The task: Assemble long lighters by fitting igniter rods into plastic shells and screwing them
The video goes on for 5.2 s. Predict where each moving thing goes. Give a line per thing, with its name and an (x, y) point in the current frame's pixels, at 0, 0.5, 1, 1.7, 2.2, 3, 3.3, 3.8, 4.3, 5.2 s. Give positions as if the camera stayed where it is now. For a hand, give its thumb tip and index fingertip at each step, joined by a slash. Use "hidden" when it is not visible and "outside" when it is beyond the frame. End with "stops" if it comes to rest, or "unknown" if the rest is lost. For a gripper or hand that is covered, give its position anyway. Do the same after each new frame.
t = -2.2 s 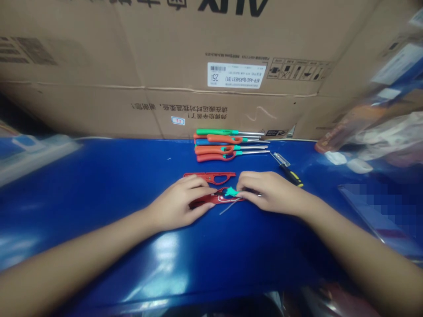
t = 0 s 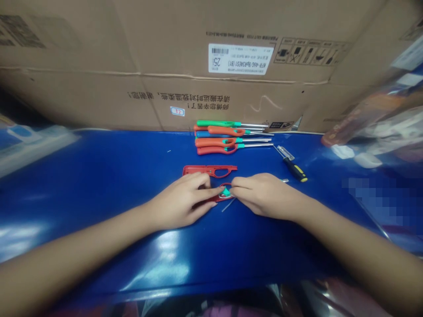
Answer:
right hand: (237, 195)/(236, 198) (236, 196)/(235, 199) (244, 196)/(240, 199) (245, 200)/(242, 202) (241, 202)/(243, 204) (240, 201)/(241, 203) (241, 201)/(240, 203) (242, 200)/(240, 203) (242, 204)/(238, 203) (283, 148)/(280, 146)

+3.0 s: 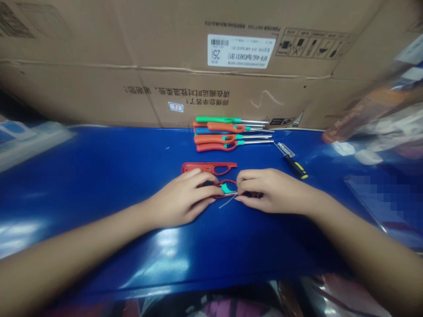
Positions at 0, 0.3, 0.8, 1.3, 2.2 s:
right hand: (240, 199)/(241, 201) (241, 198)/(240, 200) (241, 197)/(239, 201) (242, 202)/(237, 200) (284, 145)/(280, 143)

